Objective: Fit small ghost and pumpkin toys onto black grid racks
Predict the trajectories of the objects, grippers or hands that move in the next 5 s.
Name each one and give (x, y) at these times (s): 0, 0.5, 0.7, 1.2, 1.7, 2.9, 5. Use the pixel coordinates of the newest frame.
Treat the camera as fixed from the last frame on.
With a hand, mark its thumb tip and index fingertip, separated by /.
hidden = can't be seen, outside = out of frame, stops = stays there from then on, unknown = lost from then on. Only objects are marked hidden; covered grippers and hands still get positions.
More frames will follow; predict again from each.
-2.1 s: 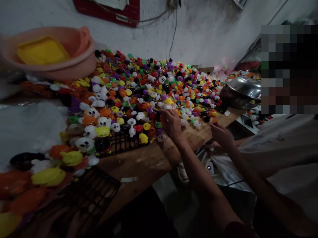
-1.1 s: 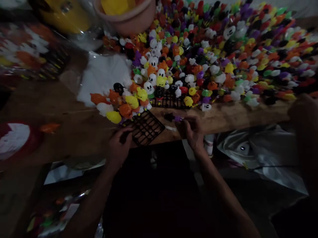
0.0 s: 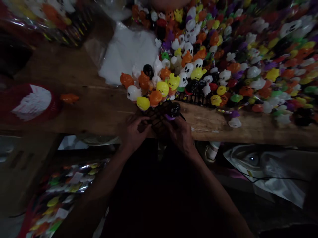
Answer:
black grid rack holding toys: (159, 118) (162, 115) (161, 113) (162, 112) (166, 114) (157, 123) (159, 120)
black toy with purple base: (173, 110) (166, 113) (159, 112) (158, 115) (147, 113) (144, 120) (144, 120)
left hand: (148, 125)/(149, 120) (148, 125)/(149, 118) (148, 124)/(149, 119) (148, 124)/(150, 120) (145, 123)/(148, 125) (146, 124)/(146, 122) (195, 145)/(197, 138)
right hand: (165, 120)/(163, 120) (154, 121)/(152, 122) (149, 119)/(150, 120) (149, 120)/(150, 122) (145, 121)/(149, 123) (151, 100)/(142, 87) (235, 123)/(242, 116)

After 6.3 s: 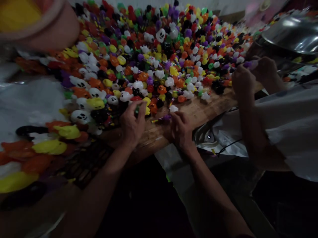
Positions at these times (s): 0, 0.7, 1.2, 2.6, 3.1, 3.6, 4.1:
white ghost toy with yellow base: hidden hidden hidden (147, 107) (137, 122) (114, 148) (78, 161)
purple toy base on stick: (166, 118) hidden hidden (162, 124) stops
small orange toy head: hidden hidden hidden (140, 113) (127, 126) (54, 216) hidden
right hand: (171, 123)/(166, 113) (155, 105)/(155, 105) (152, 105)/(152, 103) (164, 107)/(165, 108) (151, 130)/(146, 126) (113, 157)/(112, 158) (95, 166)/(93, 161)

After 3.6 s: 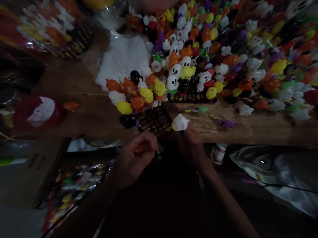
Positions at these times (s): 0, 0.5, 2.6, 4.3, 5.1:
white ghost toy with yellow base: (180, 123) (143, 118) hidden (133, 115) (135, 117)
small orange toy head: (142, 148) hidden (77, 102) hidden hidden
left hand: (156, 150)/(152, 151) (101, 120)/(107, 111) (132, 121)/(130, 106) (126, 117)/(129, 103) unknown
right hand: (177, 130)/(174, 130) (163, 129)/(160, 124) (233, 78)/(229, 79) (141, 120)/(142, 123) (139, 123)/(138, 118)

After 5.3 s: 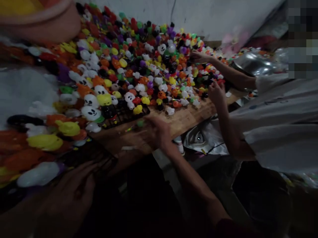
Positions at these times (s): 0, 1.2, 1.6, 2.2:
right hand: (148, 124)/(142, 119) (72, 170)/(81, 164) (122, 130)/(117, 125) (168, 91)/(166, 92)

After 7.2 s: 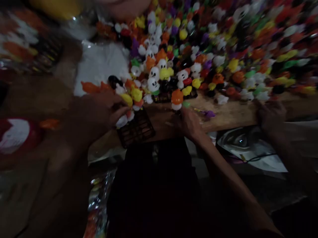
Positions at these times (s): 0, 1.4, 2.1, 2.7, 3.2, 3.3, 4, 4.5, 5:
orange pumpkin toy with white base: (177, 99) (128, 111) (125, 112) (122, 111) (127, 117) (133, 113) (143, 109) stops
green toy base on stick: (186, 104) (186, 104) (186, 104) (186, 104) (186, 104) (186, 104) (186, 104) (174, 104) (170, 104)
purple toy base on stick: (209, 114) (209, 114) (209, 114) (209, 114) (209, 114) (209, 114) (205, 108) (202, 101) (183, 104)
left hand: (126, 106)/(124, 108) (119, 104)/(122, 103) (120, 104)/(126, 107) (121, 106)/(126, 107) unknown
right hand: (173, 115)/(171, 112) (135, 120)/(134, 120) (134, 120)/(135, 124) (134, 120)/(134, 123) (132, 126)/(136, 126) (132, 125)/(137, 125) (198, 117)/(198, 110) (194, 101)/(193, 96) (192, 110)/(182, 107)

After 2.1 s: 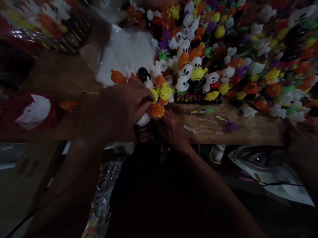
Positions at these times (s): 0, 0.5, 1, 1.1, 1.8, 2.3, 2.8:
orange pumpkin toy with white base: (157, 111) (156, 110) (154, 115) (160, 111) (182, 113) stops
green toy base on stick: (209, 111) (209, 111) (209, 111) (209, 111) (209, 111) (199, 108) (195, 107)
purple toy base on stick: (232, 126) (232, 126) (232, 126) (232, 126) (235, 119) (238, 112) (212, 111)
right hand: (154, 117)/(153, 121) (153, 117)/(152, 120) (150, 122)/(153, 124) (149, 122)/(153, 123) (220, 126)/(221, 118) (227, 110)/(227, 104) (222, 119)/(210, 114)

